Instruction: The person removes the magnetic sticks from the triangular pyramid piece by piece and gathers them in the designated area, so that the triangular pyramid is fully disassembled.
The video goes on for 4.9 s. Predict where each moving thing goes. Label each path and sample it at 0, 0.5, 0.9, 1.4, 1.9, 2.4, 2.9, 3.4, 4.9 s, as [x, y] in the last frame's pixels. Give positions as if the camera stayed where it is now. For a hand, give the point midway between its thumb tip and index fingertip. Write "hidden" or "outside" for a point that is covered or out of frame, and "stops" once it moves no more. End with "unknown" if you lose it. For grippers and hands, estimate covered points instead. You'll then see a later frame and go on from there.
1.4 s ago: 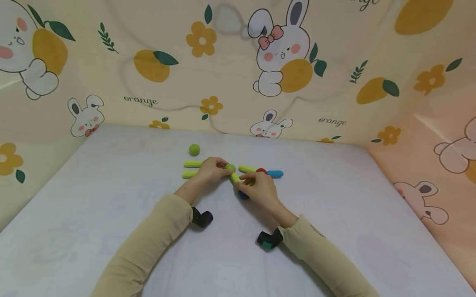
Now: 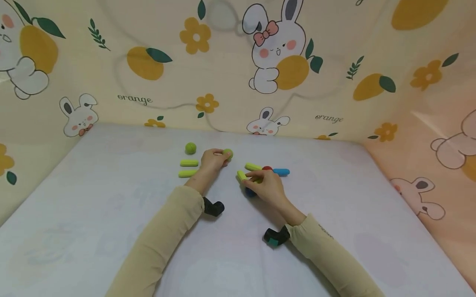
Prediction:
yellow-green magnetic stick: [242, 177] [242, 176] [242, 177] [243, 177] [242, 178] [240, 180] [240, 179] [238, 180] [232, 181]
dark blue magnetic ball: [250, 191] [250, 191] [250, 191] [250, 191] [250, 190] [248, 192] [248, 191] [247, 191] [247, 181]
yellow-green magnetic stick: [253, 167] [252, 167] [253, 167] [253, 167] [252, 166] [249, 169] [249, 168] [249, 168] [263, 166]
light blue magnetic stick: [281, 172] [280, 171] [281, 171] [281, 172] [279, 172] [276, 171] [276, 172] [276, 172] [287, 181]
left hand: [232, 153] [230, 148] [229, 148] [227, 152] [237, 166] [242, 170] [243, 172] [239, 175] [233, 181]
right hand: [249, 179] [248, 179] [248, 179] [248, 180] [249, 185] [247, 188] [247, 188] [247, 189] [248, 181]

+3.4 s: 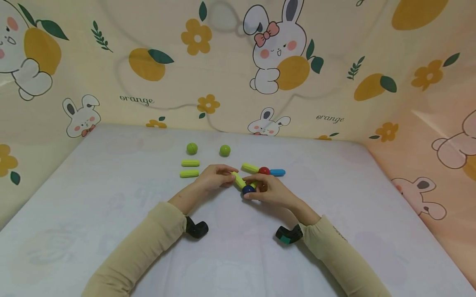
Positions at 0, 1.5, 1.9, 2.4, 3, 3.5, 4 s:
yellow-green magnetic stick: [239, 180] [233, 181] [233, 182] [226, 185] [206, 186] [198, 184] [190, 178]
dark blue magnetic ball: [248, 191] [248, 181] stops
yellow-green magnetic stick: [250, 168] [264, 166] stops
red magnetic ball: [264, 172] [275, 173] stops
light blue magnetic stick: [277, 172] [288, 181] stops
left hand: [240, 175] [234, 181] [234, 182] [227, 185] [209, 185] [200, 182] [192, 178]

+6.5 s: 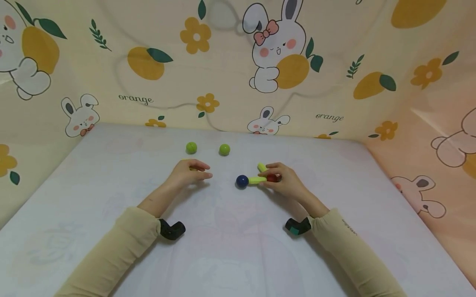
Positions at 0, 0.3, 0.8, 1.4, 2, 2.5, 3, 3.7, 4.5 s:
dark blue magnetic ball: [242, 181] [236, 181] [229, 183] [228, 183] [229, 187] [227, 182] [225, 170] [225, 161] [225, 162]
yellow-green magnetic stick: [263, 168] [260, 170] [253, 172] stops
yellow-green magnetic stick: [257, 180] [252, 181] [245, 183] stops
red magnetic ball: [271, 177] [267, 179] [260, 181] stops
left hand: [214, 171] [219, 174] [226, 181] [234, 182] [235, 185] [233, 182] [230, 168] [231, 160] [227, 162]
right hand: [265, 180] [260, 181] [252, 183] [251, 183] [253, 181] stops

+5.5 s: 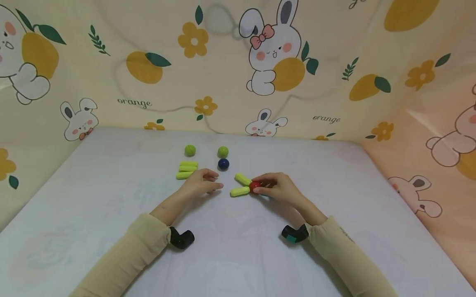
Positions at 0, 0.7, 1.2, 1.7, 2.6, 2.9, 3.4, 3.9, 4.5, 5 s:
yellow-green magnetic stick: [242, 179] [230, 183] [228, 184] [227, 183] [228, 184] [227, 184] [207, 180] [189, 181] [185, 181] [183, 179]
yellow-green magnetic stick: [239, 191] [230, 196] stops
red magnetic ball: [254, 187] [244, 189] stops
left hand: [224, 180] [227, 181] [228, 183] [230, 182] [229, 184] [227, 182] [209, 179] [191, 180] [186, 179] [185, 178]
right hand: [257, 186] [247, 187] stops

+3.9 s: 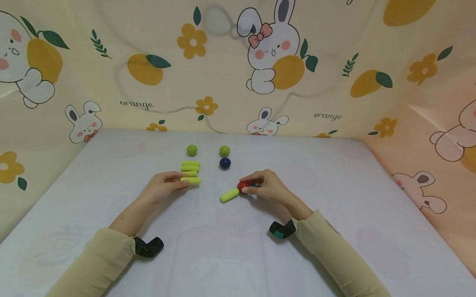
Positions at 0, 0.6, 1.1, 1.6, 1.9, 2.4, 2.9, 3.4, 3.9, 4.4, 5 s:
yellow-green magnetic stick: [230, 195] [230, 195] [229, 195] [229, 194] [229, 193] [228, 190] [228, 189] [228, 188] [228, 187] [227, 188] [211, 190]
left hand: [193, 179] [187, 179] [186, 178] [185, 175] [192, 173] [208, 177] [219, 182] [228, 188] [231, 187] [231, 188] [215, 189]

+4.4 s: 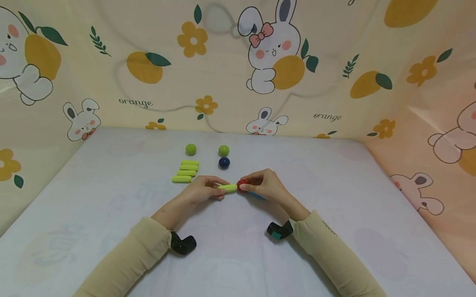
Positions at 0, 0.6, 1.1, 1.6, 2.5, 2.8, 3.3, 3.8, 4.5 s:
yellow-green magnetic stick: [227, 188] [210, 189] [195, 184] [183, 185] [180, 184] stops
left hand: [230, 188] [214, 189] [199, 184] [188, 185] [185, 183] [183, 182] [192, 179] [211, 180] [222, 183]
right hand: [245, 184] [245, 183] [246, 184] [246, 184] [246, 184] [246, 183] [246, 184] [250, 185] [257, 192]

